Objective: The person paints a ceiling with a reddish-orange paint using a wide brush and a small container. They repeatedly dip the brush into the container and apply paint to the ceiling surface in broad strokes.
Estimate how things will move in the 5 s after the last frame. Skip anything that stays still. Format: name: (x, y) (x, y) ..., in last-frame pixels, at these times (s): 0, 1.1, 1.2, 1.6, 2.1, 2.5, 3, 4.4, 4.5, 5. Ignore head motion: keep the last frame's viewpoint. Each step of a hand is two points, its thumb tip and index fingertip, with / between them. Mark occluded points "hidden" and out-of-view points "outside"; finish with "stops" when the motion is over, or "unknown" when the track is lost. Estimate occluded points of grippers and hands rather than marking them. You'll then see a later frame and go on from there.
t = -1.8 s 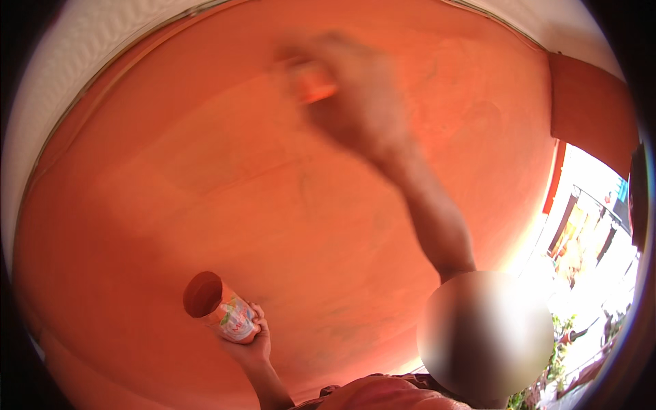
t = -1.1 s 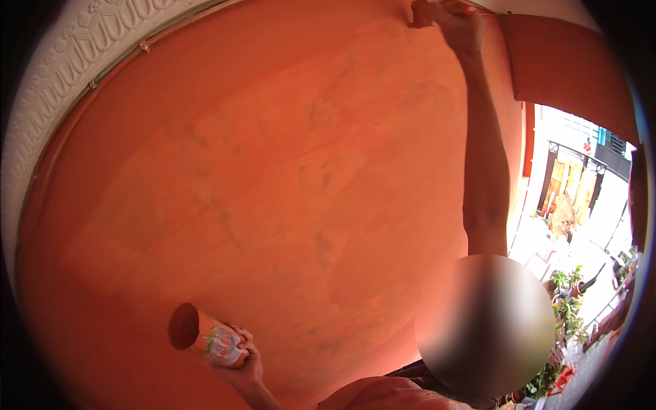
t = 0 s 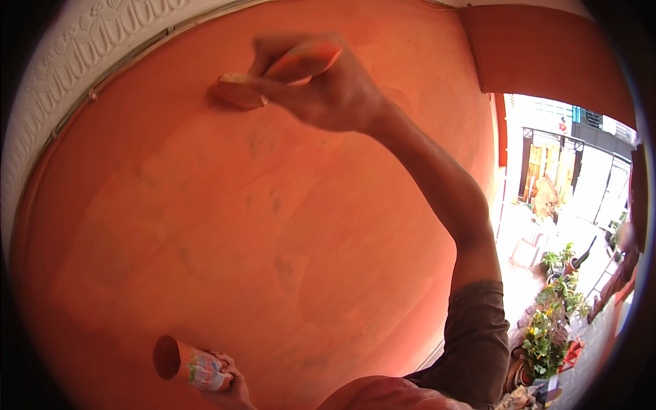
wide paint brush: (261, 82) (46, 306) (48, 241) (355, 15) hidden (221, 38) (55, 225) (108, 168) (161, 132) (59, 231)
small plastic paint container: (192, 365) (206, 379) (205, 378) (211, 376) (212, 386) (219, 376) (225, 382) (231, 369) (232, 378) (230, 384)
left hand: (191, 373)/(201, 350) (200, 389)/(213, 367) (199, 388)/(212, 365) (204, 388)/(216, 365) (208, 399)/(214, 376) (214, 393)/(217, 370) (222, 401)/(219, 380) (227, 390)/(226, 368) (230, 398)/(227, 376) (228, 406)/(226, 382)
right hand: (248, 82)/(272, 86) (62, 288)/(53, 286) (63, 244)/(55, 244) (349, 8)/(347, 20) (29, 275)/(29, 266) (193, 25)/(214, 26) (37, 267)/(42, 263) (98, 161)/(104, 145) (153, 117)/(167, 104) (36, 281)/(41, 261)

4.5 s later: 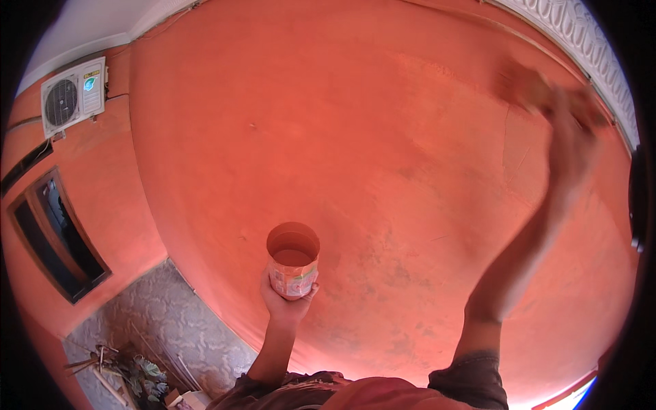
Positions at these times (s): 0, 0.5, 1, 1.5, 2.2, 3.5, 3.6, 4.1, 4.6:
wide paint brush: (541, 95) (362, 7) (550, 60) hidden (618, 196) (610, 221) (586, 191) (266, 90) (609, 233)
small plastic paint container: (293, 260) (283, 260) (276, 254) (298, 246) (316, 242) (310, 241) (308, 244) (300, 256) (309, 262)
left hand: (266, 265)/(292, 255) (255, 265)/(283, 254) (254, 256)/(284, 248) (279, 244)/(311, 249) (307, 235)/(331, 255) (302, 235)/(326, 253) (300, 236)/(324, 255) (288, 247)/(316, 262) (298, 253)/(323, 266)
right hand: (555, 84)/(561, 89) outside (557, 50)/(555, 61) unknown

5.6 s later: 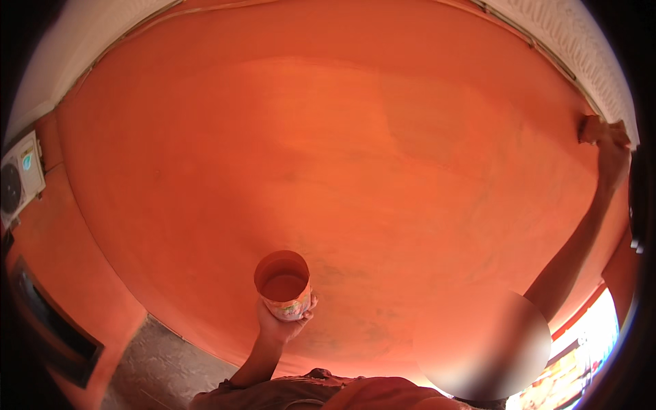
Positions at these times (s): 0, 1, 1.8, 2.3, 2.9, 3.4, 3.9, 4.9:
wide paint brush: (597, 130) (392, 24) (367, 228) (326, 245) (299, 272) (304, 255) (275, 263) (309, 270)
small plastic paint container: (284, 285) (276, 290) (290, 287) (292, 294) (298, 311) (301, 305) (298, 308) (299, 302)
left hand: (266, 283)/(296, 277) (257, 294)/(280, 280) (264, 288)/(288, 279) (260, 285)/(286, 275) (266, 293)/(287, 279) (266, 294)/(292, 282) (272, 299)/(292, 292) (270, 298)/(291, 292)
right hand: (601, 120)/(603, 132) (403, 10)/(409, 9) (411, 223)/(412, 222) (327, 238)/(331, 236) (285, 281)/(299, 274) (291, 264)/(304, 260) (282, 270)/(282, 261) (322, 277)/(308, 273)

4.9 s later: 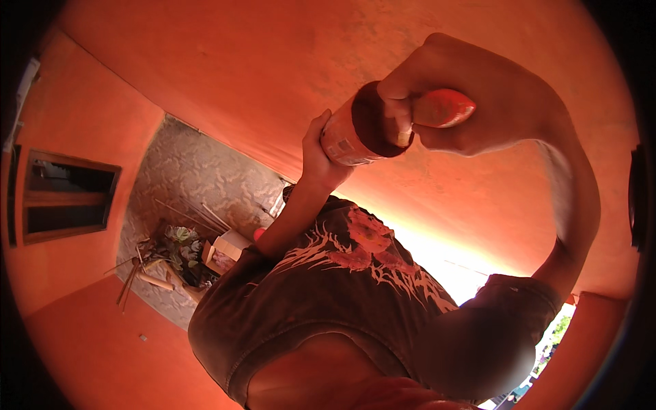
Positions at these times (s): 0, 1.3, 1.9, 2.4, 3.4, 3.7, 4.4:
wide paint brush: (422, 111) (440, 66) (450, 85) (459, 107) outside (413, 10) hidden
small plastic paint container: (362, 125) (368, 128) (371, 117) (364, 113) (307, 36) (315, 35) (319, 30)
left hand: (325, 111)/(354, 109) (325, 112)/(355, 106) (329, 101)/(363, 96) (323, 100)/(354, 96) (259, 33)/(303, 19) (262, 33)/(304, 20) (271, 39)/(307, 26)
right hand: (435, 129)/(421, 116) (420, 85)/(441, 80) (427, 98)/(448, 90) (465, 127)/(465, 109) (504, 19)/(498, 19) (479, 31)/(473, 28) unknown

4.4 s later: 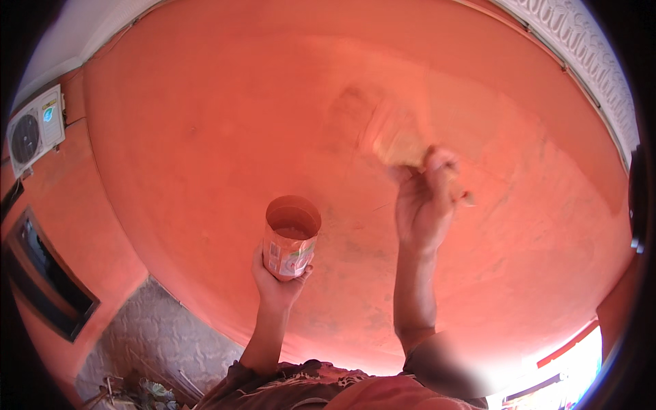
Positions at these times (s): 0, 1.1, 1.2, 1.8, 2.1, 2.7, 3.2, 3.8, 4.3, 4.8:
wide paint brush: (402, 146) (578, 182) (515, 137) (580, 198) (602, 216) (613, 235) (575, 201) (609, 215) (470, 54) (590, 183)
small plastic paint container: (291, 237) (292, 234) (290, 233) (274, 224) (272, 219) (266, 218) (256, 216) (260, 226) (270, 214) (256, 235)
left hand: (263, 242)/(284, 234) (268, 234)/(294, 230) (265, 234)/(291, 231) (261, 227)/(290, 227) (261, 224)/(286, 220) (253, 225)/(279, 219) (246, 225)/(269, 217) (249, 232)/(274, 222) (241, 229)/(267, 221) (246, 236)/(271, 231)
right hand: (435, 160)/(433, 157) (576, 173)/(574, 172) (502, 134)/(505, 115) (588, 194)/(586, 194) (599, 209)/(596, 207) (619, 229)/(617, 238) (583, 206)/(582, 206) (608, 205)/(607, 214) (470, 102)/(458, 75) (595, 177)/(592, 180)

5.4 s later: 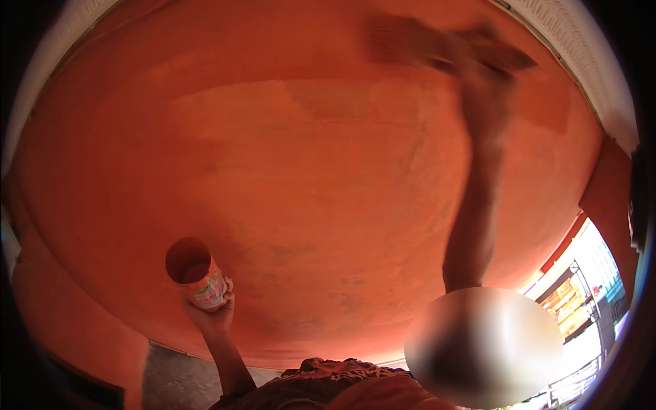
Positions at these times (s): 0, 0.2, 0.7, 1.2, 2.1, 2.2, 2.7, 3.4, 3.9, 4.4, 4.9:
wide paint brush: (441, 48) (543, 92) (115, 83) (463, 24) (456, 54) (296, 38) (135, 26) (106, 63) (533, 50) (320, 53) (565, 108)
small plastic paint container: (197, 274) (203, 272) (212, 275) (217, 270) (218, 271) (215, 274) (212, 271) (215, 271) (195, 277) (195, 269) (182, 263)
left hand: (186, 284)/(205, 266) (188, 279)/(210, 263) (193, 287)/(209, 269) (192, 283)/(205, 268) (192, 285)/(208, 268) (192, 285)/(208, 267) (191, 281)/(206, 266) (189, 284)/(206, 269) (182, 282)/(209, 266) (190, 269)/(214, 256) (175, 270)/(203, 255)
right hand: (449, 39)/(447, 38) (529, 75)/(533, 91) (82, 107)/(96, 99) outside/(417, 12) (407, 19)/(420, 44) (278, 41)/(275, 22) (139, 35)/(154, 37) (70, 94)/(81, 82) (547, 38)/(539, 49) outside (576, 104)/(580, 107)

